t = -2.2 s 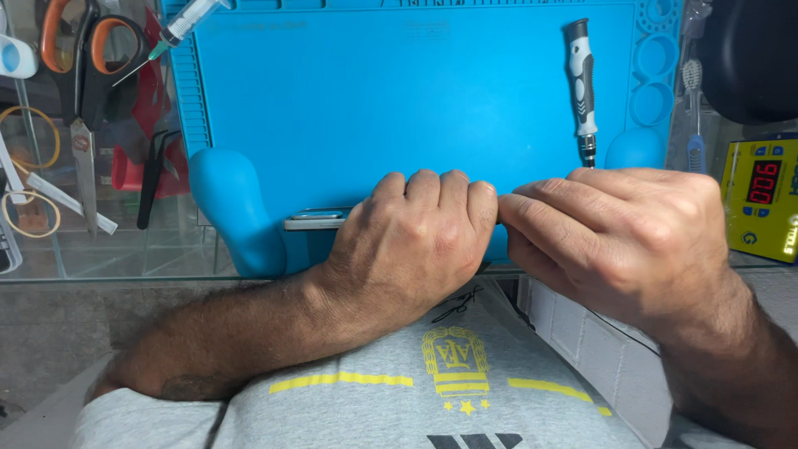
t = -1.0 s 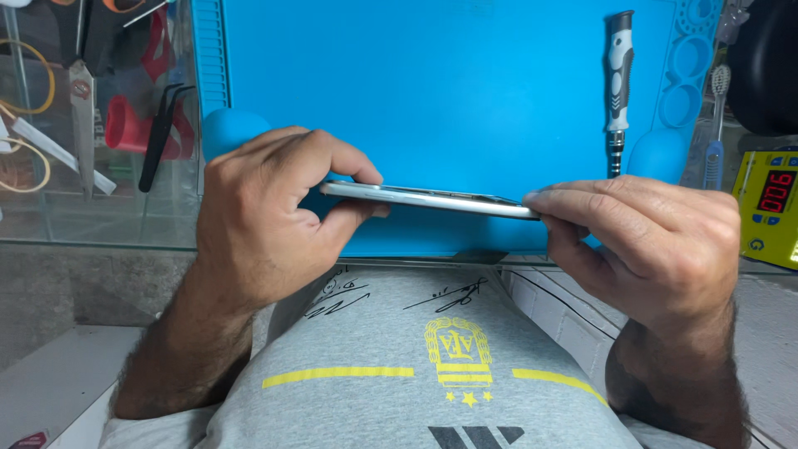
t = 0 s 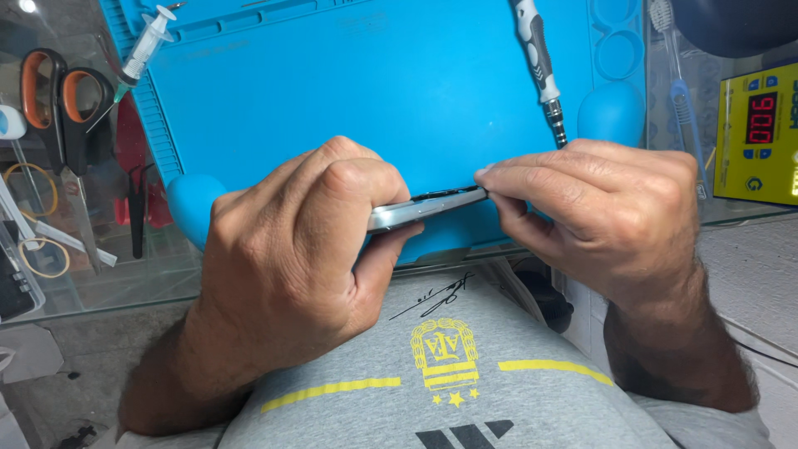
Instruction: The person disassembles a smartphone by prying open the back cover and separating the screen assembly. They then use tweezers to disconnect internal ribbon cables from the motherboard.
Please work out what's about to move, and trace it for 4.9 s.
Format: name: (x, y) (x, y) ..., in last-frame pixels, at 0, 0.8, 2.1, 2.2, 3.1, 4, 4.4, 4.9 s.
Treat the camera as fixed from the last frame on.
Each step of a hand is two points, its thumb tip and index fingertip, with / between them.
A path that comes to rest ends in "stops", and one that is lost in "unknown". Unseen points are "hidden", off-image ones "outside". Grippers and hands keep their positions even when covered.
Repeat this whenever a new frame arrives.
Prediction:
silver smartphone with exposed battery: (426, 208) (432, 222) (440, 233) (441, 227) (436, 217) (410, 197) (399, 207) (481, 197)
left hand: (417, 205)/(389, 193) (384, 213)/(407, 210) (436, 199)/(415, 208) (433, 195)/(415, 212) (415, 191)/(407, 211) (330, 148)/(339, 216) (441, 197)/(408, 194) (476, 168)/(471, 175)
right hand: (491, 172)/(485, 179) (463, 196)/(465, 193) (458, 221)/(461, 210) (455, 209)/(461, 208) (433, 177)/(461, 201) (438, 164)/(418, 172) (486, 163)/(464, 173) (546, 158)/(538, 170)

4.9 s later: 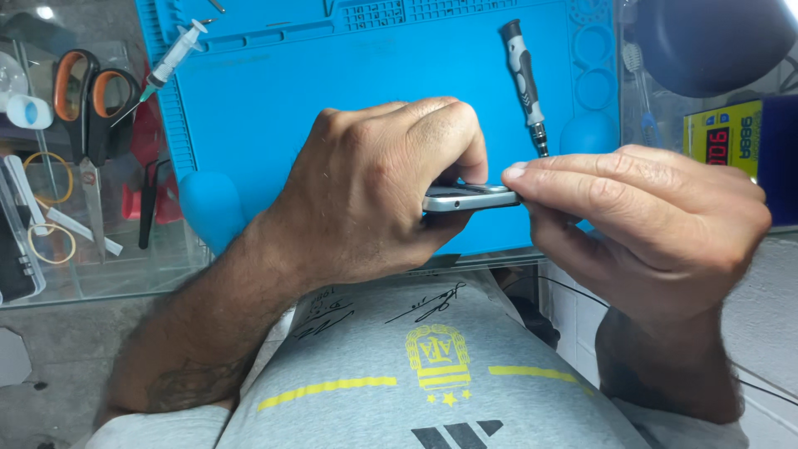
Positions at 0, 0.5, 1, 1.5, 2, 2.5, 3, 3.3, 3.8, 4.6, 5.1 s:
silver smartphone with exposed battery: (466, 198) (507, 192) (523, 192) (526, 194) (530, 197) (524, 195) (477, 191) (418, 180) (385, 172) (396, 171) (396, 174)
left hand: (463, 173)/(458, 177) (485, 187)/(497, 170) (493, 183)/(503, 162) (497, 179)/(507, 164) (497, 175)/(508, 171) (494, 180)/(505, 168) (445, 194)/(471, 177) (393, 186)/(402, 170) (435, 153)/(436, 172) (446, 174)/(448, 167) (442, 178)/(446, 171)
right hand: (524, 168)/(516, 177) (557, 161)/(549, 176) (554, 165)/(555, 179) (559, 165)/(556, 178) (552, 169)/(552, 180) (552, 176)/(552, 180) (527, 180)/(520, 177) (497, 168)/(489, 160) (493, 161)/(482, 159) (502, 164)/(495, 159) (505, 169)/(495, 161)

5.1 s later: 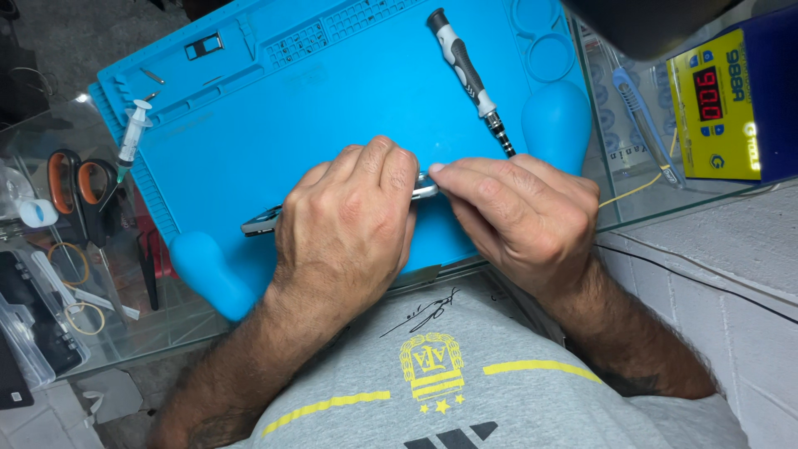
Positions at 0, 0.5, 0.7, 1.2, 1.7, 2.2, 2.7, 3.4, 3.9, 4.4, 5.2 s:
silver smartphone with exposed battery: (343, 206) (365, 222) (349, 233) (346, 235) (324, 214) (321, 189) (321, 193) (317, 195) (260, 207) (271, 208) (313, 212)
left hand: (399, 194)/(398, 188) (361, 255)/(351, 172) (333, 250)/(337, 185) (357, 255)/(339, 189) (369, 197)/(381, 197) (413, 176)/(382, 179) (416, 183)/(385, 184) (398, 178)/(384, 187) (380, 169)/(379, 192) (381, 170)/(380, 206) (306, 253)/(287, 230)
right hand: (449, 178)/(438, 172) (437, 227)/(432, 216) (430, 250)/(428, 236) (430, 253)/(428, 239) (429, 193)/(424, 191) (425, 160)/(420, 160) (425, 168)/(414, 165) (422, 163)/(422, 168) (425, 141)/(468, 192) (416, 203)/(416, 187) (393, 201)/(424, 220)

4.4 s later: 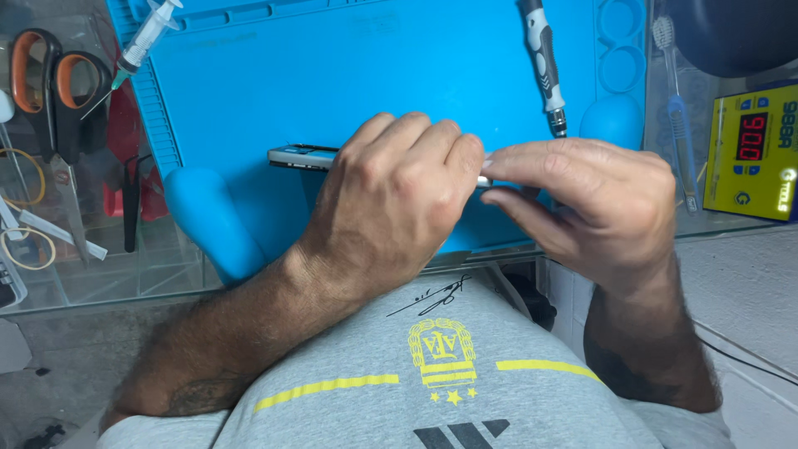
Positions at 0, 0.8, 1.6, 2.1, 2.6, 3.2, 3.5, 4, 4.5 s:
silver smartphone with exposed battery: (324, 158) (356, 174) (358, 173) (359, 173) (355, 173) (356, 171) (352, 165) (346, 148) (345, 152)
left hand: (457, 142)/(448, 181) (334, 216)/(325, 187) (346, 214)/(309, 206) (345, 214)/(313, 202) (346, 215)/(315, 192) (334, 211)/(309, 196) (310, 190)/(289, 173) (430, 169)/(412, 150) (430, 167)/(421, 151)
right hand: (482, 185)/(491, 168) (448, 179)/(475, 205) (447, 198)/(469, 194) (443, 206)/(454, 135) (435, 184)/(474, 167) (437, 188)/(453, 160) (437, 178)/(444, 153) (464, 166)/(448, 151) (458, 160)/(453, 156)

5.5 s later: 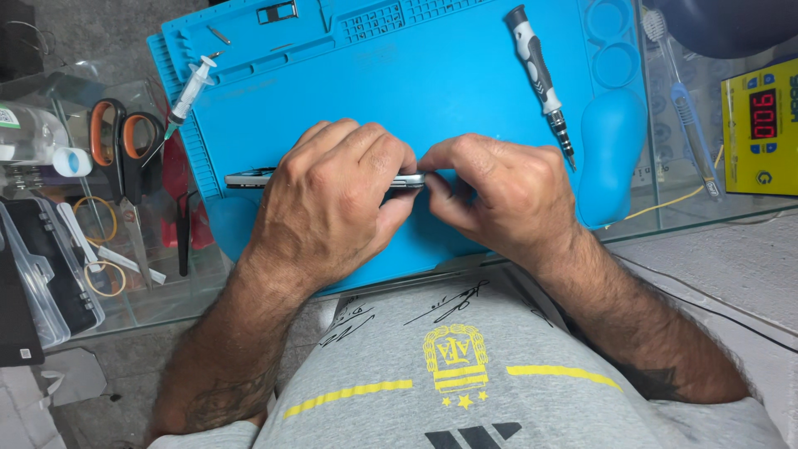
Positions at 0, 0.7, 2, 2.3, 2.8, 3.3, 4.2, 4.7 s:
silver smartphone with exposed battery: (327, 180) (326, 183) (338, 207) (339, 206) (342, 208) (338, 205) (346, 197) (343, 200)
left hand: (405, 182)/(399, 172) (402, 188)/(402, 170) (315, 220)/(310, 234) (332, 227)/(309, 239) (324, 259)/(292, 208) (280, 235)/(271, 206) (293, 231)/(278, 194) (303, 251)/(280, 201)
right hand: (434, 167)/(431, 164) (445, 155)/(448, 170) (421, 241)/(414, 208) (407, 241)/(415, 199) (407, 236)/(418, 187) (413, 238)/(414, 177) (410, 194)/(400, 131) (454, 154)/(447, 156)

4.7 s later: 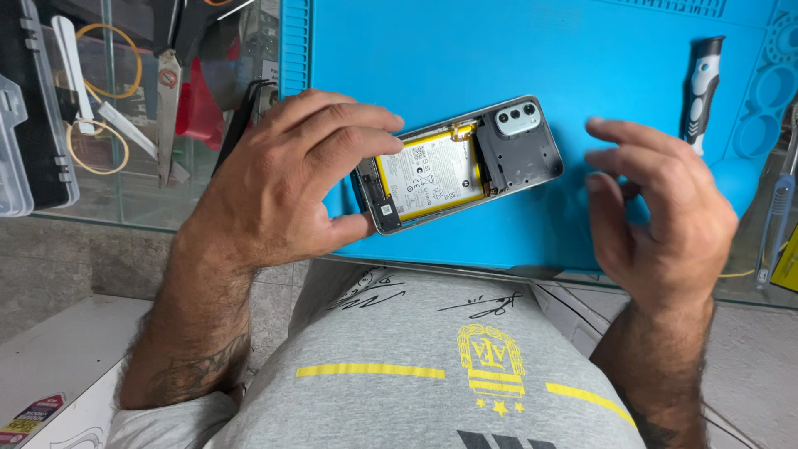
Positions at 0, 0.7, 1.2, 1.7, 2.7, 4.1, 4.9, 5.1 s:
black curved tweezers: (239, 120) (239, 120) (239, 120) (247, 131) (509, 423) (664, 130) (556, 161) (558, 158)
left hand: (376, 203)/(391, 140) (386, 213)/(393, 136) (388, 206)/(397, 139) (387, 208)/(392, 140) (395, 201)/(395, 147) (365, 170)/(388, 149) (362, 153)/(399, 132) (375, 152)/(400, 133)
right hand: (599, 164)/(597, 164) (657, 211)/(623, 203) (632, 276)/(591, 280) (290, 101)/(257, 52) (518, 398)/(492, 377) (633, 124)/(636, 86) (532, 153)/(545, 144) (536, 148)/(551, 149)

